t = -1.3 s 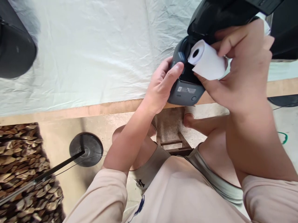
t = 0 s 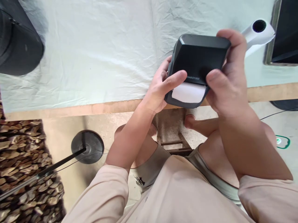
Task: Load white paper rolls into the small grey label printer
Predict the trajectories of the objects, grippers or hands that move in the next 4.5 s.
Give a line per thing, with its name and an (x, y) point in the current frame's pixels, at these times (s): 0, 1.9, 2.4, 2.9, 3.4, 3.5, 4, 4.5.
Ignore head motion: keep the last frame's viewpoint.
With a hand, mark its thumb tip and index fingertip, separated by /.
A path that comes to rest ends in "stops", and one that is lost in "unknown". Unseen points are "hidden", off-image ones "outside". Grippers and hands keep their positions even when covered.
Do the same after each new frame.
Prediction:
small grey label printer: (196, 69) (196, 77) (194, 71) (195, 72) (197, 76) (197, 77) (197, 70) (200, 70)
white paper roll with narrow core: (189, 92) (234, 59) (265, 37) (254, 33) (213, 59) (210, 63) (197, 72) (195, 90)
left hand: (189, 68)/(189, 58) (188, 62)/(196, 69) (176, 55)/(196, 54) (180, 57)/(195, 62) (191, 62)/(198, 65) (190, 61)/(197, 65) (192, 75)/(192, 63) (192, 76)/(192, 50)
right hand: (211, 74)/(223, 35) (219, 77)/(231, 41) (256, 34)/(258, 27) (231, 62)/outside (211, 72)/(210, 54) (208, 72)/(206, 60) (225, 73)/(224, 60) (236, 57)/(238, 14)

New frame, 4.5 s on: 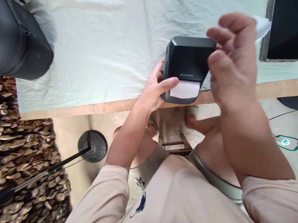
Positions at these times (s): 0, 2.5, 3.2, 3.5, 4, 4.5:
small grey label printer: (187, 69) (180, 65) (180, 67) (179, 68) (180, 67) (187, 68)
white paper roll with narrow core: (185, 89) (220, 55) stops
white paper roll with wide core: (262, 27) (262, 27) hidden hidden (169, 73) (180, 88)
left hand: (179, 76)/(179, 51) (161, 55)/(181, 55) (163, 57)/(181, 55) (167, 57)/(177, 64) (170, 61)/(176, 64) (177, 69)/(180, 58)

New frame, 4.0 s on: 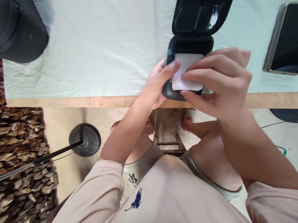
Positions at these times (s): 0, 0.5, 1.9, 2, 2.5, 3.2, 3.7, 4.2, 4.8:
small grey label printer: (188, 67) (196, 70) (202, 65) (197, 72) (194, 76) (193, 67) (193, 68) (192, 74) (195, 70)
white paper roll with narrow core: (231, 59) (231, 59) (231, 59) (231, 59) (231, 59) (231, 59) (231, 53) (223, 57) (198, 71)
white paper roll with wide core: hidden (197, 89) (206, 72) (209, 73) (228, 75) (271, 41) (297, 37) stops
left hand: (179, 60)/(184, 63) (185, 69)/(190, 58) (179, 55)/(194, 63) (183, 58)/(196, 63) (187, 64)/(195, 64) (176, 53)/(197, 55) (176, 53)/(197, 55) (186, 61)/(196, 53) (190, 75)/(191, 59)
right hand: (188, 90)/(187, 79) (294, 48)/(291, 1) (243, 55)/(281, 11) (278, 35)/outside (214, 82)/(219, 55) (256, 57)/(285, 16) (216, 59)/(229, 36) (216, 69)/(216, 42) (235, 60)/(229, 50)

